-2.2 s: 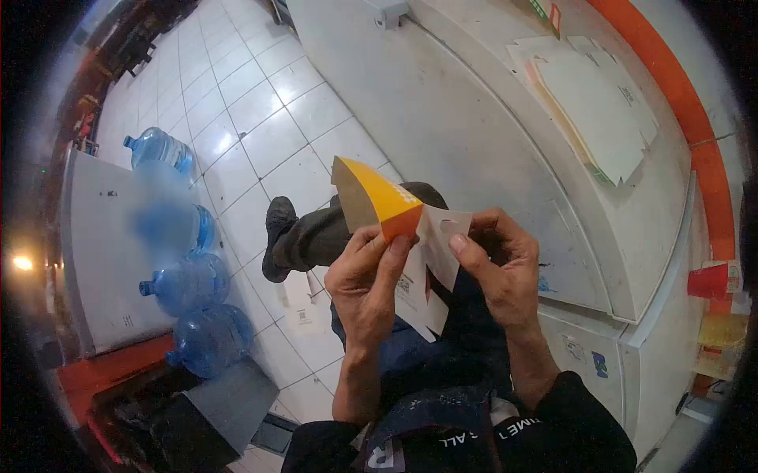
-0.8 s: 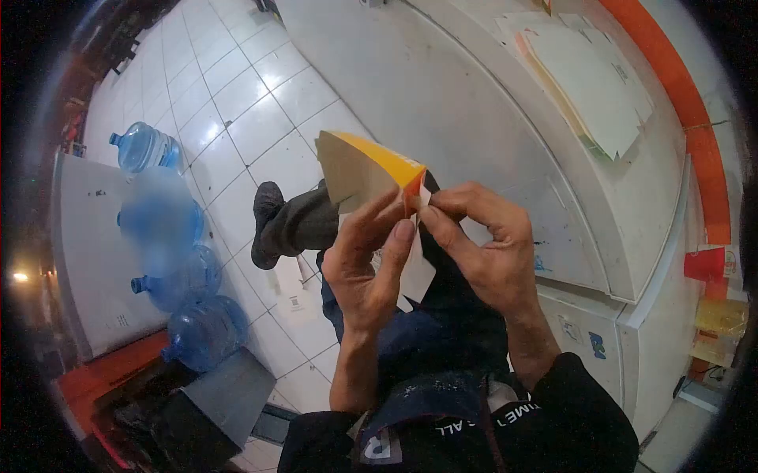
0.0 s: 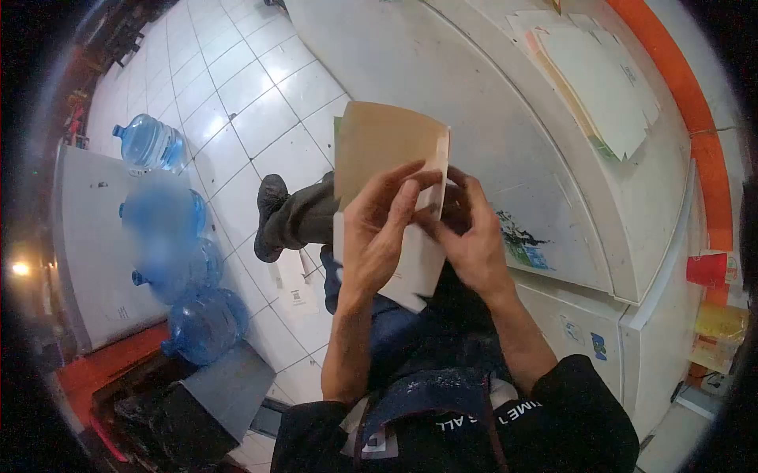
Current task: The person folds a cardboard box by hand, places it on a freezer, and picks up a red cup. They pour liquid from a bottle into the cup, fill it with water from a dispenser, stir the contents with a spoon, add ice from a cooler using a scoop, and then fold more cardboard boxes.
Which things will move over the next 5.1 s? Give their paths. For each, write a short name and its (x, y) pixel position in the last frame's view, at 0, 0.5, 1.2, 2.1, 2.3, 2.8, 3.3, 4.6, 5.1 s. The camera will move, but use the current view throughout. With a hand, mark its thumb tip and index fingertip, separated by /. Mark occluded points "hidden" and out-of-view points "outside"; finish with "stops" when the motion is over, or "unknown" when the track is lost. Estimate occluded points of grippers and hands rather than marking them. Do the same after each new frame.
yellow, orange and green cardboard food box: (388, 177) (394, 183) (389, 224) (383, 210) (379, 214) (387, 229) (406, 218) (367, 191) (369, 189)
left hand: (418, 187)/(412, 162) (414, 225)/(412, 209) (407, 239)/(412, 222) (414, 238)/(414, 221) (417, 241)/(416, 223) (393, 278)/(403, 264) (374, 265)/(389, 246) (418, 253)/(417, 238) (427, 261)/(431, 242)
right hand: (424, 208)/(433, 180) (446, 196)/(452, 203) (425, 230)/(436, 222) (430, 233)/(444, 220) (432, 240)/(440, 223) (472, 219)/(461, 198) (464, 246)/(462, 224) (433, 243)/(437, 242) (438, 223)/(439, 207)

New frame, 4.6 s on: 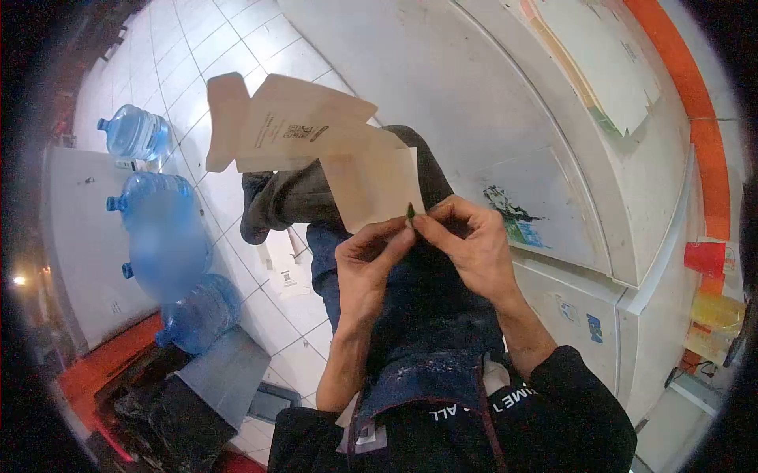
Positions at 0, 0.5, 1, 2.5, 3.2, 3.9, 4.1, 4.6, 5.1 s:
yellow, orange and green cardboard food box: (349, 166) (352, 163) (322, 205) (314, 224) (301, 223) (379, 212) outside outside outside
left hand: (405, 230)/(404, 214) (414, 238)/(419, 218) (371, 181)/(373, 188) (375, 228)/(358, 205) (387, 245)/(372, 226) (194, 118)/(326, 65) (106, 84)/(156, 39) (251, 266)/(259, 266) (264, 286)/(267, 281)
right hand: (421, 219)/(425, 219) (426, 198)/(427, 180) (408, 220)/(402, 200) (395, 214)/(404, 211) (389, 230)/(391, 198) (450, 291)/(192, 185) unknown

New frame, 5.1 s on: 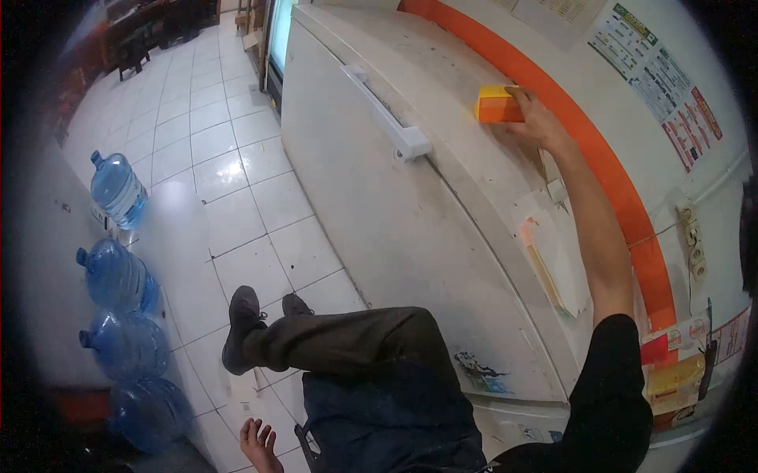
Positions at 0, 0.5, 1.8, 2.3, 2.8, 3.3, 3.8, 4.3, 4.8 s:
yellow, orange and green cardboard food box: (243, 384) (243, 384) (218, 369) (385, 426) (361, 397) (388, 375) (393, 371) (395, 369) (381, 373)
left hand: (248, 421)/(247, 416) (245, 421)/(244, 419) (240, 388)/(253, 372) (378, 454)/(345, 447) (408, 430)/(408, 419) (388, 423)/(382, 409) (396, 419)/(389, 408) (400, 421)/(394, 409) (400, 422)/(387, 404)
right hand: (505, 126)/(507, 77) (458, 269)/(412, 261) (330, 423)/(320, 386) (430, 404)/(423, 377) (417, 395)/(407, 398) (415, 405)/(412, 407) (409, 412)/(412, 412) (408, 414)/(415, 414) (413, 424)/(408, 415)

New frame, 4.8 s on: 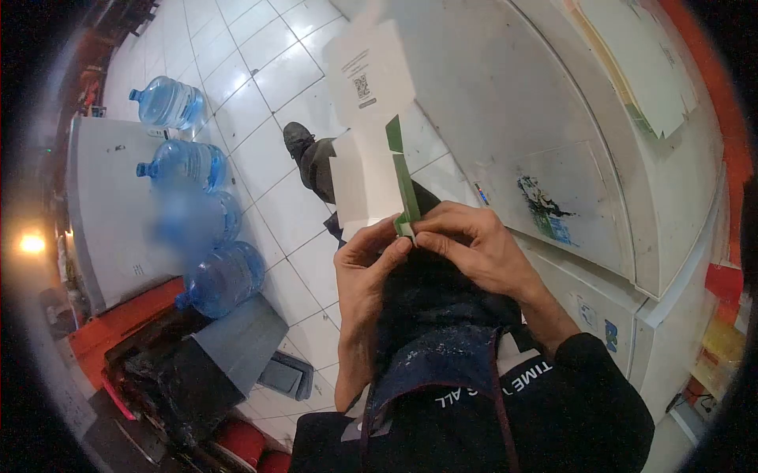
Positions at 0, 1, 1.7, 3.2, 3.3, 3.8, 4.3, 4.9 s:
yellow, orange and green cardboard food box: (373, 160) (364, 211) (349, 181) (342, 176) (346, 179) (341, 190) (357, 201) (388, 204)
left hand: (409, 240)/(399, 214) (430, 266)/(422, 241) (370, 201)/(366, 180) (388, 221)/(385, 195) (400, 224)/(397, 197) (406, 220)/(398, 195) (415, 241)/(424, 226) (403, 291)/(414, 286)
right hand: (419, 242)/(420, 230) (417, 166)/(415, 156) (412, 204)/(411, 197) (405, 211)/(402, 201) (408, 207)/(404, 200) (414, 200)/(406, 192) (443, 195)/(447, 180) (426, 200)/(437, 159)

